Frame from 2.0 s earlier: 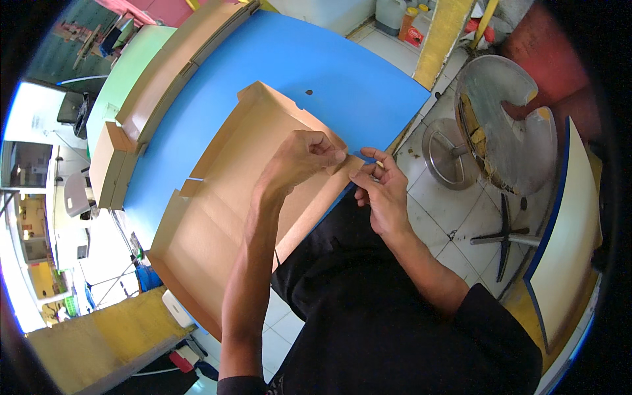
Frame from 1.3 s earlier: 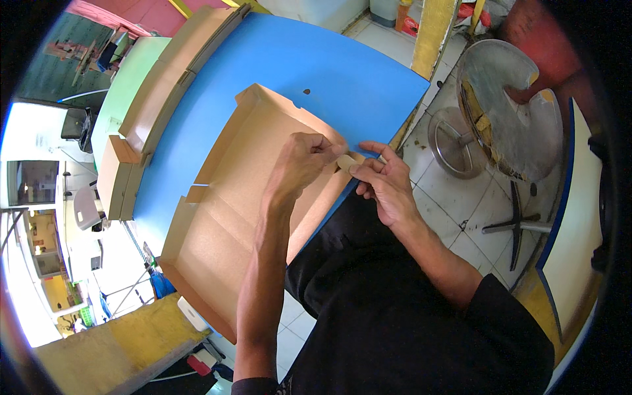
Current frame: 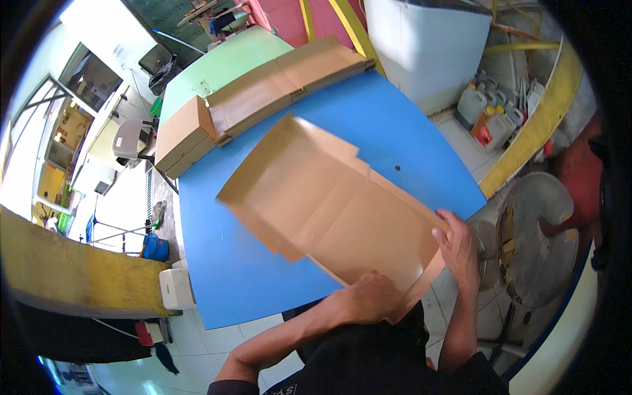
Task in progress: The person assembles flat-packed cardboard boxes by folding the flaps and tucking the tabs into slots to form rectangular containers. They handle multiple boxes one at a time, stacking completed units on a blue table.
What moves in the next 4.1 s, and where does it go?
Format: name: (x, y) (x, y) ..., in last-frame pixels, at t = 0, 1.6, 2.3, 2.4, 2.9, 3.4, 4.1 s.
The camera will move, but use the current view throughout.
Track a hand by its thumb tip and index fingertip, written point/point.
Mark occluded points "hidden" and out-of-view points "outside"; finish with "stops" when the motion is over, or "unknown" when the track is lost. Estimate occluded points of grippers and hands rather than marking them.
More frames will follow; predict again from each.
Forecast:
open brown cardboard box with hinged lid: (331, 215) (313, 198) stops
left hand: (382, 315)/(385, 305) (381, 290)/(374, 290) (374, 285)/(366, 283) (373, 283)/(366, 280) (370, 287)/(364, 282) (373, 297)/(364, 286) (371, 293)/(365, 283)
right hand: (439, 226)/(445, 208) (388, 275)/(392, 258) (375, 287)/(380, 263) (376, 288)/(381, 262) (372, 284)/(376, 265) (372, 292)/(375, 262) (369, 286)/(377, 254)

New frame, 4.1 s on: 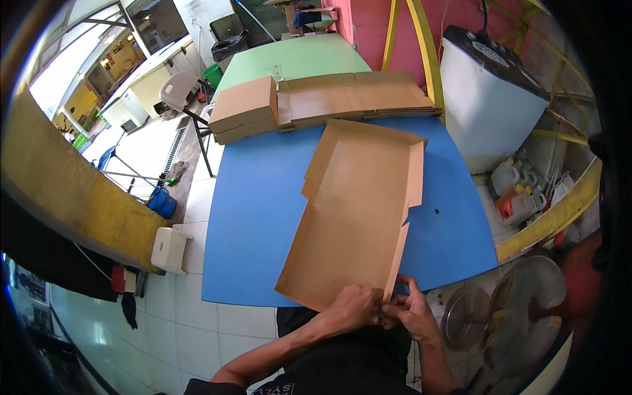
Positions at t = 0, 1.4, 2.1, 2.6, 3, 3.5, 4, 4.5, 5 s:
open brown cardboard box with hinged lid: (355, 211) (306, 223) (302, 232) (302, 234) (304, 231) (302, 229) (299, 231) (303, 229) (303, 226)
stack of flat cardboard box blanks: (355, 99) (350, 97) (350, 110) (387, 124) (391, 121) (395, 128) (391, 117) (402, 105) (397, 92)
left hand: (379, 314)/(377, 303) (256, 305)/(263, 276) (261, 303)/(259, 280) (259, 303)/(256, 282) (262, 301)/(258, 279) (254, 297)/(257, 279) (261, 299)/(255, 279) (261, 300)/(255, 278) (262, 300)/(261, 282)
right hand: (382, 307)/(395, 280) (417, 124)/(415, 109) (423, 143)/(421, 139) (418, 171)/(421, 168) (416, 159)/(419, 156) (448, 144)/(458, 132) (451, 128)/(456, 126) (417, 142)/(423, 121) (412, 141)/(408, 127)

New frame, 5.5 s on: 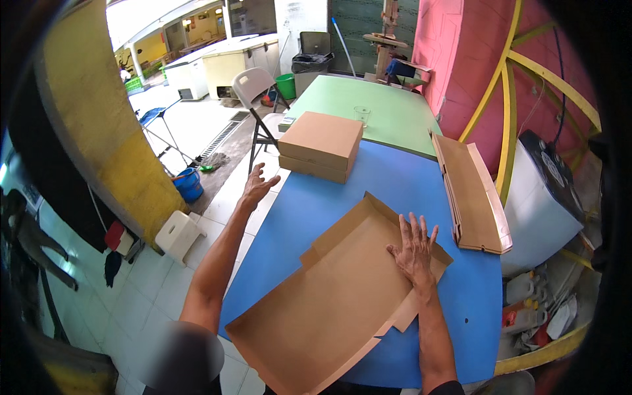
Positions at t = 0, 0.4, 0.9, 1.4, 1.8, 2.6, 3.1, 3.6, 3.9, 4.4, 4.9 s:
open brown cardboard box with hinged lid: (338, 296) (343, 290) (344, 293) (340, 285) (334, 277) (333, 281) (331, 281) (341, 283) (330, 297) (360, 316) (346, 321)
left hand: (280, 177)/(263, 164) (296, 162)/(290, 153) (307, 170)/(293, 154) (278, 240)/(257, 224) (271, 246)/(253, 241) (269, 246)/(252, 241) (269, 247)/(252, 243) (266, 246)/(251, 247) (246, 250)/(237, 236) (310, 370)/(327, 347) (375, 380)/(387, 371)
right hand: (388, 246)/(402, 218) (394, 246)/(407, 216) (396, 244)/(407, 217) (398, 233)/(404, 214) (395, 238)/(407, 215) (393, 239)/(404, 216) (392, 238)/(403, 216) (417, 221)/(424, 201) (450, 277)/(451, 263) (457, 355)/(464, 341) (437, 378)/(441, 362)

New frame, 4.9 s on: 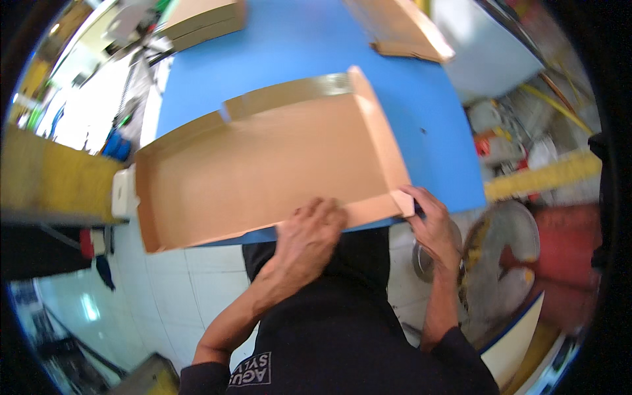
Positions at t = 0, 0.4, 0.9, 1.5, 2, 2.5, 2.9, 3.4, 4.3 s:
open brown cardboard box with hinged lid: (262, 168) (286, 158) (276, 164) (279, 170) (291, 165) (290, 166) (288, 165) (291, 172) (292, 181)
left hand: (330, 229)/(339, 214) (322, 222)/(333, 215) (331, 200)/(337, 183) (390, 189)/(377, 182) (397, 186)/(387, 186) (392, 177)/(383, 182) (389, 177)/(381, 181) (392, 183)/(386, 181) (348, 272)/(352, 269)
right hand: (410, 210)/(405, 188) (410, 195)/(410, 192) (400, 200)/(401, 174) (392, 196)/(416, 170) (386, 195)/(396, 188) (391, 195)/(399, 191) (390, 195)/(397, 190) (393, 193)/(402, 188) (418, 179)/(440, 159)

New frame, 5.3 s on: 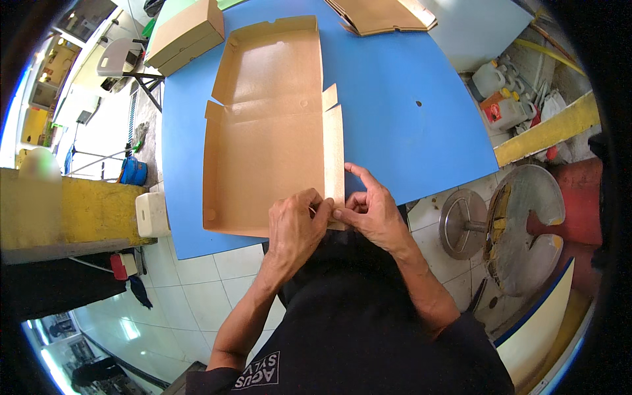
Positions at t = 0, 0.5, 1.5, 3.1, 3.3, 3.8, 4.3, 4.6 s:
open brown cardboard box with hinged lid: (272, 123) (277, 120) (261, 112) (305, 138) (307, 152) (304, 151) stops
left hand: (327, 201)/(316, 210) (331, 198)/(321, 203) (338, 194)/(333, 192) (255, 162)/(250, 142) (267, 175)/(266, 163) (252, 159)/(241, 163) (258, 160)/(258, 162) (255, 172)/(250, 167)
right hand: (335, 210)/(346, 166) (340, 207)/(350, 172) (339, 191)/(347, 157) (349, 140)/(365, 99) (350, 154)/(352, 110) (353, 119)/(367, 124) (345, 115)/(353, 111) (351, 114)/(352, 116)

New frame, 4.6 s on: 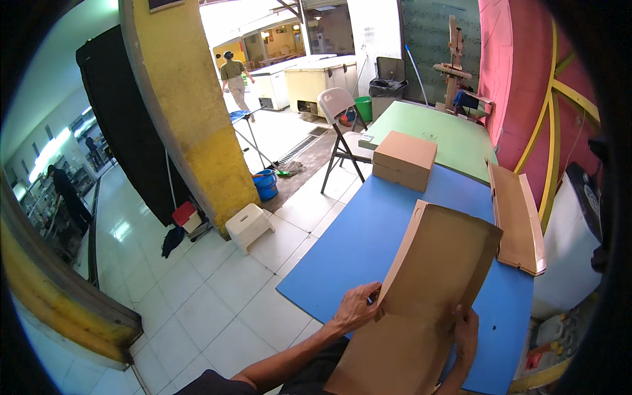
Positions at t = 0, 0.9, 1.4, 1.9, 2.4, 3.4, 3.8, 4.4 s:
open brown cardboard box with hinged lid: (417, 306) (434, 267) (425, 250) (426, 247) (425, 251) (437, 253) (442, 274) (453, 278)
left hand: (385, 296)/(382, 289) (414, 276)/(416, 264) (448, 284)/(444, 277) (450, 279)/(446, 270) (452, 277)/(451, 280) (430, 274)/(430, 269) (407, 259)/(400, 256) (411, 282)/(404, 270)
right hand: (457, 307)/(455, 308) (462, 276)/(460, 275) (452, 289)/(451, 279) (459, 281)/(460, 273) (459, 280)/(460, 273) (460, 296)/(466, 290) (478, 296)/(477, 287) (420, 278)/(420, 274)

